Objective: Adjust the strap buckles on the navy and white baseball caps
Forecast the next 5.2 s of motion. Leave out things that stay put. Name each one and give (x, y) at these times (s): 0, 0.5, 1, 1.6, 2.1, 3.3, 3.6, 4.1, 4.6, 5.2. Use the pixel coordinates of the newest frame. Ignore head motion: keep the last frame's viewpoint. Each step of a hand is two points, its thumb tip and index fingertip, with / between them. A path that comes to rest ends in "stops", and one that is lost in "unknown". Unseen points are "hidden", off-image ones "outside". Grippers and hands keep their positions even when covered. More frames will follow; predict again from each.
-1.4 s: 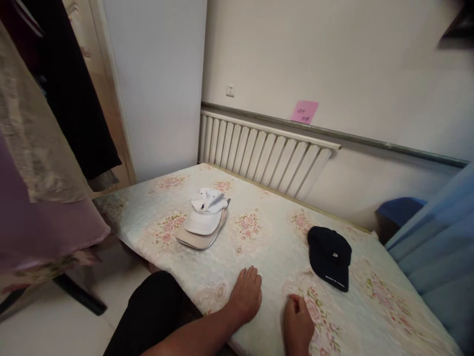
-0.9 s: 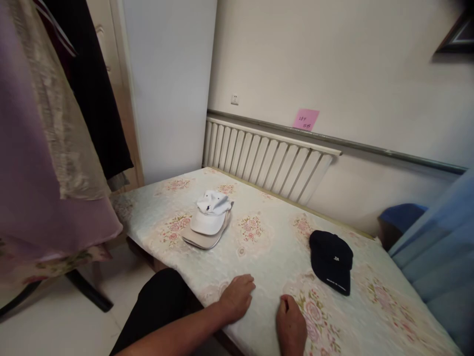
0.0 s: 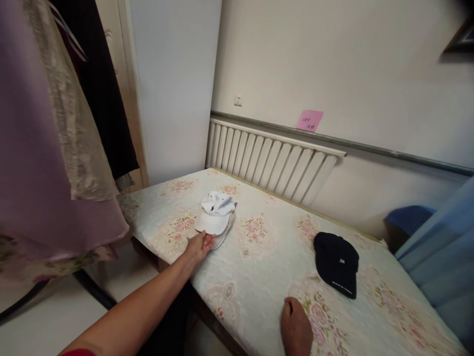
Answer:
white baseball cap: (215, 212) (216, 207) (234, 200) (260, 267) (260, 269) (262, 271) (270, 273) (302, 283) (299, 282) (275, 283)
left hand: (207, 231)/(209, 231) (207, 221)/(208, 222) (225, 218)/(224, 216) (248, 290)/(244, 286) (244, 286)/(244, 290) (250, 287)/(250, 287) (267, 298)/(266, 306) (300, 345)/(298, 347) (297, 327)/(299, 315) (265, 264)/(279, 274)

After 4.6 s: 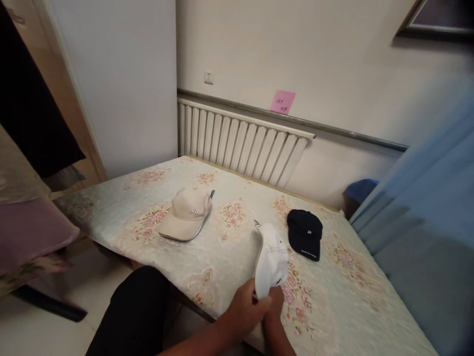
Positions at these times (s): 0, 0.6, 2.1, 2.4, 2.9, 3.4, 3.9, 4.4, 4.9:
white baseball cap: (271, 258) (251, 263) (237, 258) (235, 254) (232, 254) (234, 256) (236, 254) (237, 257) (241, 256)
left hand: (268, 299)/(270, 288) (239, 248)/(253, 255) (229, 247)/(242, 254) (227, 244)/(240, 248) (226, 242)/(239, 249) (225, 243)/(237, 247) (225, 239)/(231, 237) (224, 239)/(232, 238) (221, 236)/(228, 234)
right hand: (261, 276)/(264, 278) (265, 276)/(262, 275) (262, 274)/(260, 275) (261, 275)/(260, 275) (257, 276)/(253, 278) (244, 287)/(248, 274) (271, 288)/(262, 281) (254, 284)/(255, 275) (261, 282)/(257, 277)

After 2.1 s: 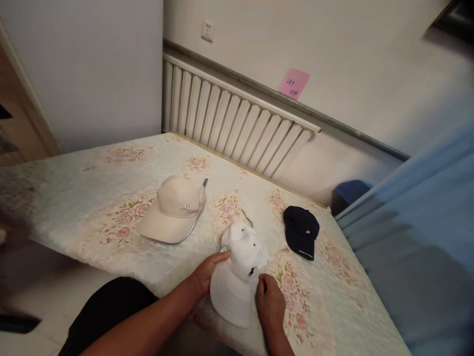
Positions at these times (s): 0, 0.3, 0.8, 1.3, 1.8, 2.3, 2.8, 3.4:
white baseball cap: (240, 267) (238, 262) (236, 262) (238, 265) (240, 263) (241, 266) (246, 265) (251, 268)
left hand: (231, 255)/(246, 261) (228, 250)/(243, 255) (228, 248)/(243, 257) (228, 250)/(241, 254) (226, 244)/(234, 242) (225, 244)/(235, 243) (221, 240)/(230, 239) (221, 240)/(225, 237)
right hand: (264, 281)/(260, 280) (263, 281)/(260, 280) (261, 285)/(254, 284) (251, 304)/(253, 285) (279, 301)/(266, 290) (263, 300)/(259, 285) (269, 297)/(261, 287) (280, 301)/(272, 291)

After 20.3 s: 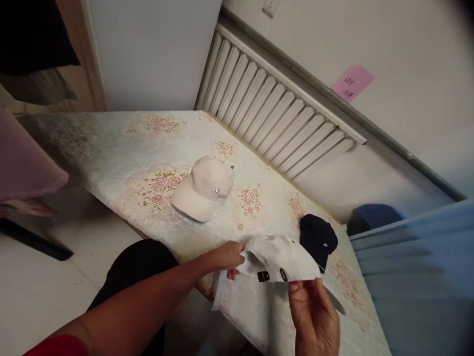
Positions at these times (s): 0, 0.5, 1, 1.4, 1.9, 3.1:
white baseball cap: (284, 263) (275, 267) (275, 270) stops
left hand: (242, 263)/(246, 261) (238, 265)/(240, 266) (239, 262)/(240, 264) (239, 263)/(240, 263) (235, 262)/(235, 261) (249, 296)/(256, 284)
right hand: (315, 276)/(312, 262) (263, 266)/(263, 255) (234, 292)/(243, 269) (253, 298)/(263, 280) (255, 298)/(261, 280) (259, 301)/(260, 283)

